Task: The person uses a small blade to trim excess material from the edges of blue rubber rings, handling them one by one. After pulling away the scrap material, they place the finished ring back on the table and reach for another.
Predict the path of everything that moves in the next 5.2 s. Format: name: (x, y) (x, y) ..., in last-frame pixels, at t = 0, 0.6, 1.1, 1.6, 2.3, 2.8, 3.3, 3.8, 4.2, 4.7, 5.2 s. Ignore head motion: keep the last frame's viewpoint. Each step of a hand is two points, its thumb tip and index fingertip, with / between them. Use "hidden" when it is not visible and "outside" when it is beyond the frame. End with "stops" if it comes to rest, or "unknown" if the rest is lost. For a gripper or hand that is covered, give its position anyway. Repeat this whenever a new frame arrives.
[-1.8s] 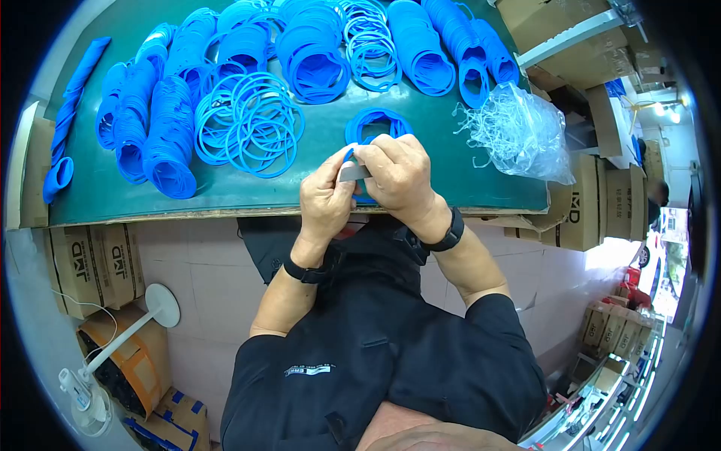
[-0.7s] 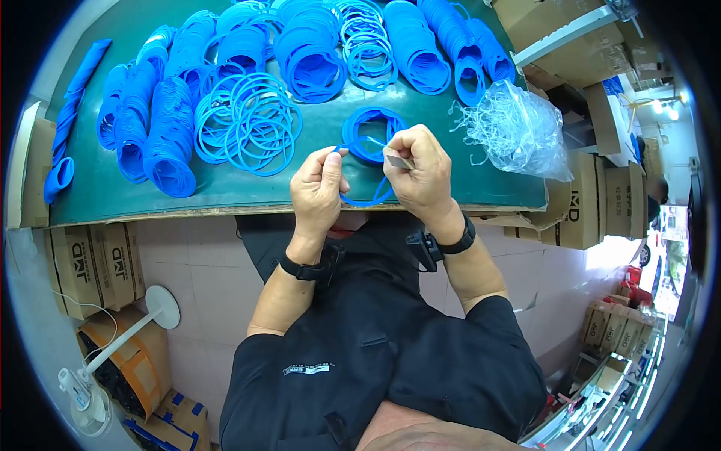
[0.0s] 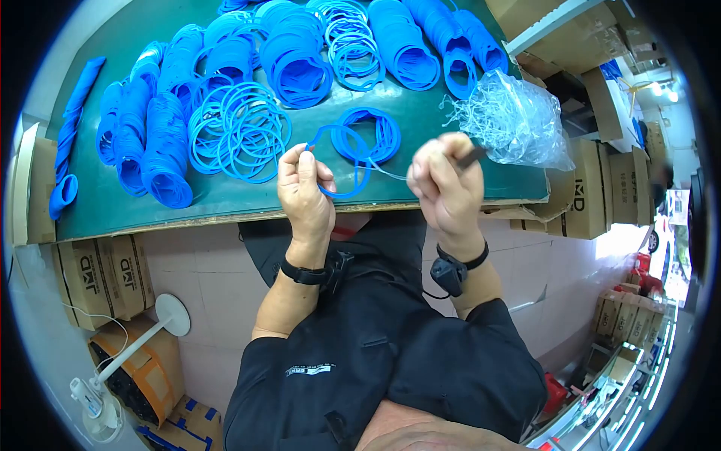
small metal blade: (471, 158) (410, 154) (402, 153) (386, 193) (423, 256) (435, 249) (509, 154) hidden hidden hidden (326, 68)
blue rubber ring: (340, 161) (346, 159) (338, 176) (285, 150) (282, 140) (278, 124) (362, 129) (366, 135) stops
thin translucent scrap strip: (390, 173) (377, 152) (364, 160) (342, 166) (351, 217) (386, 242) (454, 145) (486, 129) hidden hidden hidden
left hand: (301, 153)/(309, 145) (305, 166)/(308, 156) (315, 153)/(329, 158) (239, 144)/(262, 138) (245, 143)/(262, 135) (254, 142)/(263, 137) (335, 115)/(336, 114) (348, 126)/(336, 111) (343, 137)/(333, 122) (341, 136)/(336, 127) (328, 130)/(326, 123)
right hand: (435, 156)/(439, 155) (381, 157)/(375, 157) (375, 160)/(378, 159) (367, 195)/(370, 194) (405, 266)/(405, 260) (416, 259)/(418, 257) (485, 151)/(483, 153) (496, 119)/(500, 120) (509, 117)/(506, 104) (440, 88)/(440, 80) (314, 77)/(336, 67)

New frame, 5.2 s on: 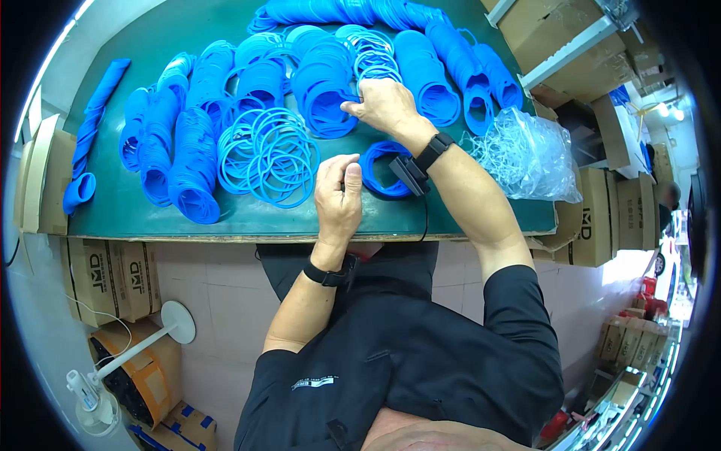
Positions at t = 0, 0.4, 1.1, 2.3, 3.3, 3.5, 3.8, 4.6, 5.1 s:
small metal blade: (356, 101) (357, 98) (367, 152) hidden (350, 184) (349, 184) (350, 183) (354, 187) (358, 191)
blue rubber ring: hidden (376, 95) (377, 163) (374, 201) (368, 203) (369, 204) (369, 205) (376, 206) (379, 211)
right hand: (345, 110)/(364, 101) (351, 106)/(362, 102) (376, 148)/(382, 146) (372, 183)/(380, 173) (364, 191)/(365, 186) (365, 193)/(368, 194) (368, 194)/(366, 193) (367, 189)/(365, 184) (373, 195)/(372, 190)

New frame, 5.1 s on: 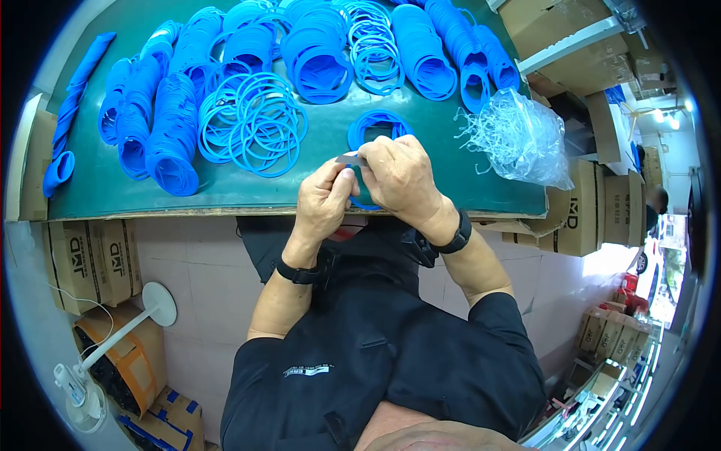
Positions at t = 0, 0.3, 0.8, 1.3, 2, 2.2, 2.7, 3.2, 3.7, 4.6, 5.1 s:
small metal blade: (349, 159) (361, 163) (381, 191) (492, 197) (541, 152) (439, 153) (429, 135) (379, 68) (344, 63) (366, 124) (369, 141)
blue rubber ring: (370, 183) (370, 186) (336, 159) (302, 142) (334, 149) (364, 141) (382, 137) (381, 139) (381, 139) hidden hidden
blue rubber ring: hidden hidden hidden hidden hidden hidden hidden hidden (369, 66) (338, 154) (355, 180)
thin translucent scrap strip: hidden hidden (363, 179) (439, 176) hidden hidden hidden hidden hidden hidden hidden
left hand: (347, 170)/(359, 157) (346, 164)/(360, 163) (305, 143)/(315, 148) (270, 136)/(280, 137) (309, 139)/(318, 138) (345, 131)/(351, 129) (370, 139)/(356, 118) (351, 142)/(346, 128) (347, 141)/(344, 131) (297, 141)/(286, 125) (335, 161)/(342, 156)
right hand: (365, 164)/(365, 158) (376, 168)/(374, 161) (387, 191)/(390, 186) (475, 193)/(480, 193) (528, 152)/(536, 142) (425, 163)/(426, 150) (418, 140)/(420, 144) (370, 79)/(383, 73) (341, 73)/(357, 73) (358, 140)/(371, 135) (361, 160)/(374, 148)

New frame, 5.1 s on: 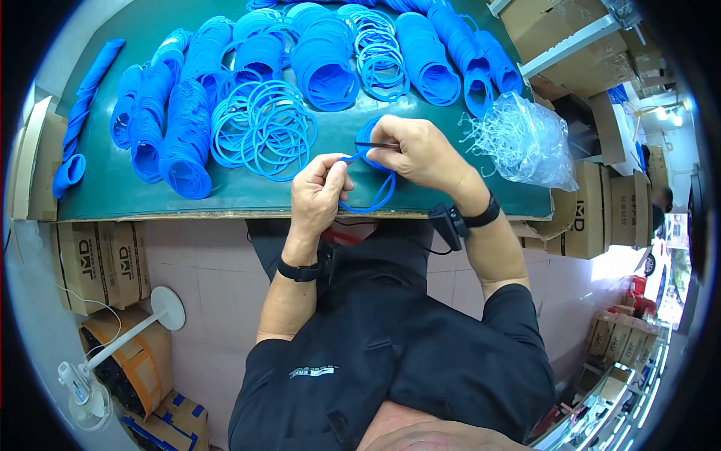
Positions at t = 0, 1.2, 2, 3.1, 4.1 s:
small metal blade: (376, 145) (356, 157) (359, 160) (363, 169) (410, 222)
blue rubber ring: (364, 183) (373, 182) (375, 182) (381, 183) (317, 157)
left hand: (344, 164)/(351, 160) (343, 163)/(359, 159) (343, 161)/(359, 157) (362, 171)/(371, 150) (280, 145)/(286, 141)
right hand: (370, 163)/(382, 152) (373, 166)/(376, 169) (378, 173)/(380, 173) (377, 166)/(374, 162) (413, 220)/(413, 212)

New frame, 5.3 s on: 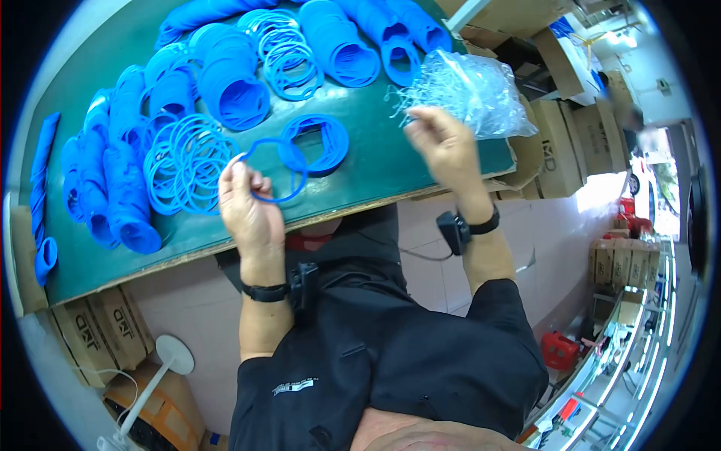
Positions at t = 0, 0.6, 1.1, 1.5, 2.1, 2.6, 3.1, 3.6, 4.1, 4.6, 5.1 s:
small metal blade: hidden (359, 110) (348, 121) (289, 73) (258, 79) (251, 78) (280, 139) (283, 142) (278, 156) (274, 169) (272, 181)
blue rubber ring: (275, 170) (313, 135) (314, 143) (314, 143) (314, 143) (314, 143) hidden hidden hidden hidden hidden
blue rubber ring: hidden hidden hidden hidden hidden (278, 73) (262, 175) (288, 188) (294, 184) (297, 187) (299, 192)
left hand: (236, 165)/(239, 157) (290, 136)/(279, 116) (308, 161)/(287, 135) (302, 160)/(284, 139) (302, 159)/(282, 142) (297, 160)/(278, 145) (230, 175)/(228, 161) (257, 177)/(268, 165) (264, 176)/(274, 161) (268, 177)/(279, 162) (268, 183)/(281, 166)
right hand: (406, 131)/(408, 116) (345, 119)/(350, 134) (337, 125)/(345, 123) (280, 85)/(290, 73) (254, 88)/(268, 87) (248, 85)/(264, 85) (277, 150)/(283, 142) (282, 158)/(289, 145) (283, 163)/(285, 162) (291, 169)/(288, 168) (295, 186)/(292, 183)

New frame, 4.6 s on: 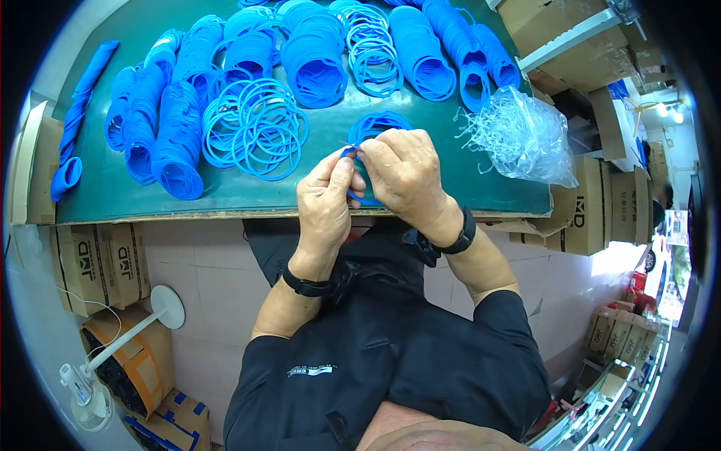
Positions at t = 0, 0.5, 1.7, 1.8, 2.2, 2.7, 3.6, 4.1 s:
small metal blade: (354, 152) (350, 164) (358, 174) (358, 173) (367, 180) (444, 209) (439, 146) (436, 120)
blue rubber ring: (367, 176) (370, 181) (381, 188) (381, 189) (380, 196) (305, 153) (351, 153) (392, 132)
left hand: (343, 158)/(355, 148) (343, 164)/(358, 152) (360, 178)/(374, 159) (359, 177)/(372, 160) (352, 167)/(365, 169) (270, 143)/(281, 146) (312, 140)/(320, 139) (365, 132)/(357, 118)
right hand: (369, 158)/(368, 156) (370, 174)/(369, 171) (371, 175)/(378, 166) (372, 175)/(381, 167) (381, 174)/(385, 171) (434, 205)/(440, 201) (474, 145)/(478, 133) (418, 128)/(418, 127)

